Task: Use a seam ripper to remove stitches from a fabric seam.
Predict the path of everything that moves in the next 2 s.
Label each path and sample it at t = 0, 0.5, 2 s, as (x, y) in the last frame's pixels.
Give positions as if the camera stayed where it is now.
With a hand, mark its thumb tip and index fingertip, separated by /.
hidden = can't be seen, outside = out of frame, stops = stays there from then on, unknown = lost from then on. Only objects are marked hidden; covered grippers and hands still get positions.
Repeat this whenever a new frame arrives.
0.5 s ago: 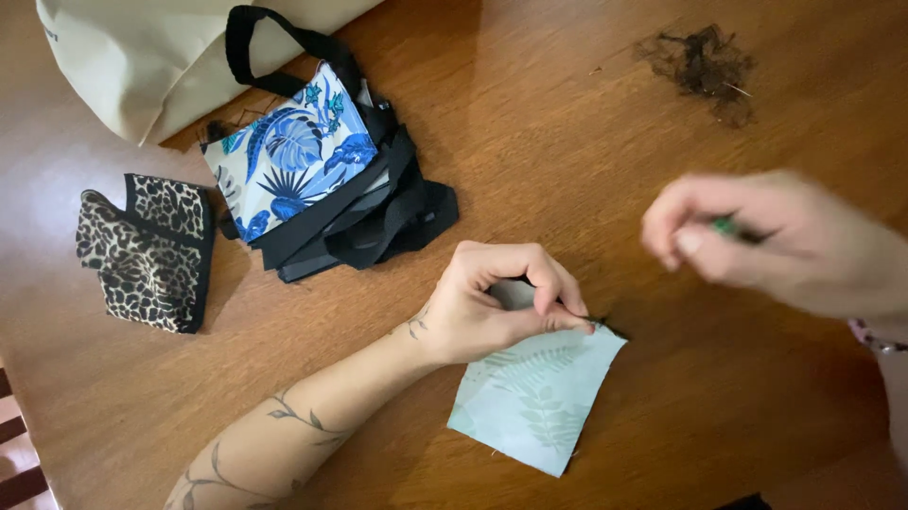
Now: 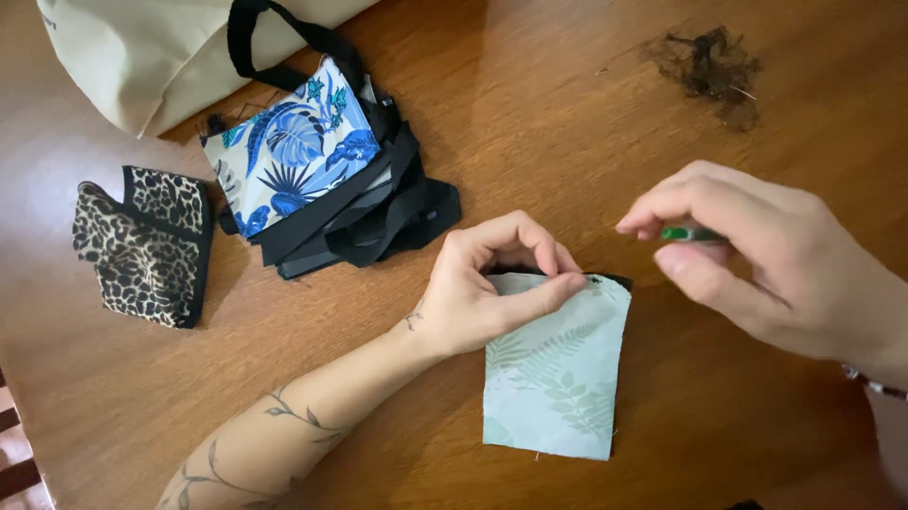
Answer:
green-handled seam ripper: (684, 234) (648, 245) (647, 236)
right hand: (664, 252)/(631, 239) (660, 211)/(622, 257) (663, 201)/(624, 254)

